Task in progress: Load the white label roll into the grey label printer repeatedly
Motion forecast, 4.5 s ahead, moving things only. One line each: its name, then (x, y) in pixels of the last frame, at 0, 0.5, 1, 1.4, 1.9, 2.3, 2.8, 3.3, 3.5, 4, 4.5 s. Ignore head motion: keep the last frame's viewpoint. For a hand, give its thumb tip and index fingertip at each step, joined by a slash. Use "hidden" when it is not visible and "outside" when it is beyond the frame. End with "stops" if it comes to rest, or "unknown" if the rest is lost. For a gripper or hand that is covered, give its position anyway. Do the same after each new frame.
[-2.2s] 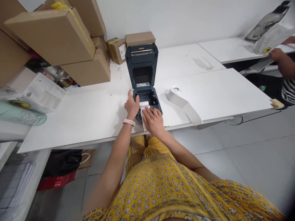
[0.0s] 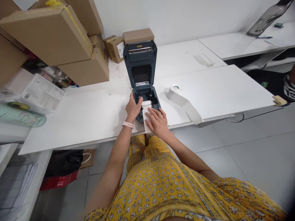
grey label printer with hinged lid: (143, 87) (143, 87) (145, 100) (146, 100) (146, 101) (146, 102) (146, 101) (147, 100) (147, 97) (143, 89) (143, 87)
small narrow white label roll: (147, 106) (147, 106) (150, 122) (151, 125) (151, 125) (151, 124) (150, 123) (150, 123) (150, 123) (150, 123) (146, 105)
left hand: (141, 98)/(133, 92) (149, 118)/(132, 110) (149, 121)/(137, 110) (140, 116)/(137, 110) (139, 120)/(136, 118) unknown
right hand: (146, 120)/(145, 115) (158, 26)/(151, 34) (158, 109)/(150, 98) (158, 115)/(151, 107) (159, 113)/(150, 108) (159, 112)/(149, 109) (148, 109)/(145, 108) (162, 109)/(159, 97) (163, 92)/(160, 75) (146, 46)/(149, 32) (145, 98)/(142, 99)

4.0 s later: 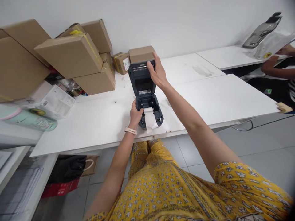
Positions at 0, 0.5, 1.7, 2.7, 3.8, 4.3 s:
small narrow white label roll: (148, 112) (148, 111) (168, 107) stops
large wide white label roll: (174, 99) (174, 99) (174, 99) (169, 91) (144, 106) (146, 107)
right hand: (147, 62)/(150, 51) (147, 105)/(145, 106) (168, 109)/(163, 102) (167, 100)/(166, 93) (143, 112)/(140, 112) (144, 126)/(143, 117)

